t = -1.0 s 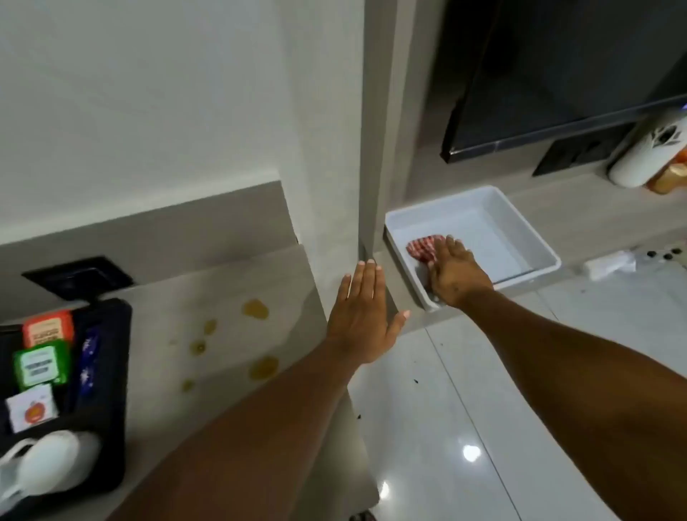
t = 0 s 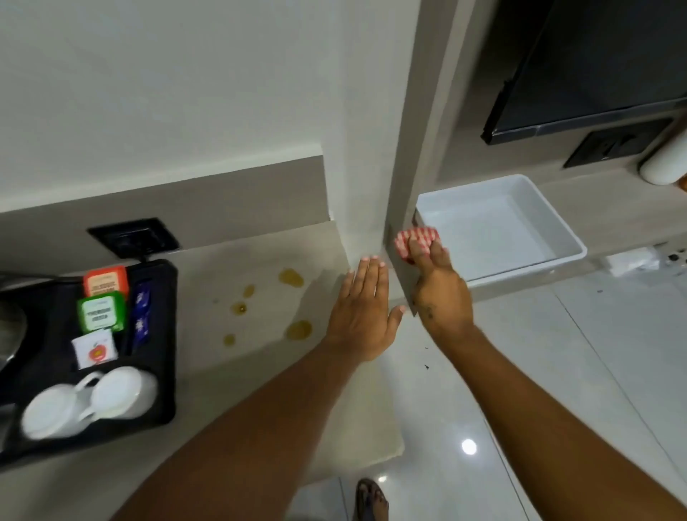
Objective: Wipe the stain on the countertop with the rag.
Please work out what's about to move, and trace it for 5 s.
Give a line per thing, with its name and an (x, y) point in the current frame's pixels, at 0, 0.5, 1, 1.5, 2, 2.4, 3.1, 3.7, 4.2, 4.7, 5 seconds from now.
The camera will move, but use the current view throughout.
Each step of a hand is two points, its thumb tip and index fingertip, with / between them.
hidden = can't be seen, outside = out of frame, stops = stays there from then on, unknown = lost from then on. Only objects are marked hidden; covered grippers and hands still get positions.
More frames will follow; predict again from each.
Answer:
red and white checked rag: (416, 242) (326, 399) (332, 357) (323, 307) (297, 280) (229, 288) (217, 336) (234, 342) (281, 338) (334, 363) (272, 422)
left hand: (400, 306)/(380, 264) (240, 471)/(213, 415) (238, 454)/(207, 399) (241, 449)/(210, 397) (242, 451)/(209, 397) (241, 452)/(209, 398) (242, 453)/(208, 397) (241, 454)/(206, 399) (237, 486)/(195, 420) (224, 505)/(193, 423) (222, 498)/(196, 416)
right hand: (420, 286)/(413, 237) (323, 439)/(325, 392) (326, 377)/(335, 345) (304, 327)/(321, 299) (277, 303)/(296, 271) (218, 317)/(224, 288) (216, 371)/(208, 341) (224, 377)/(224, 346) (258, 369)/(273, 330) (311, 389)/(333, 350) (245, 469)/(268, 414)

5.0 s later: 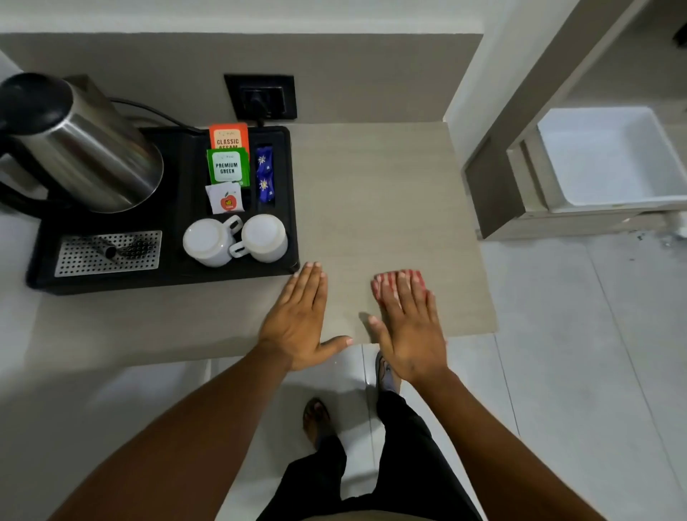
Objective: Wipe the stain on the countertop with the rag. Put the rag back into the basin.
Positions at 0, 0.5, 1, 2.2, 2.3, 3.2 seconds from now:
red and white checked rag: (398, 284) (411, 149) (381, 178) (377, 291) (414, 282) (569, 156)
left hand: (351, 334)/(319, 272) (352, 325)/(321, 268) (352, 326)/(321, 266) (348, 330)/(315, 275) (349, 330)/(317, 274) (522, 204)/(495, 157)
right hand: (375, 315)/(390, 279) (391, 164)/(402, 148) (383, 202)/(371, 182) (381, 322)/(367, 287) (415, 313)/(405, 276) (548, 183)/(563, 147)

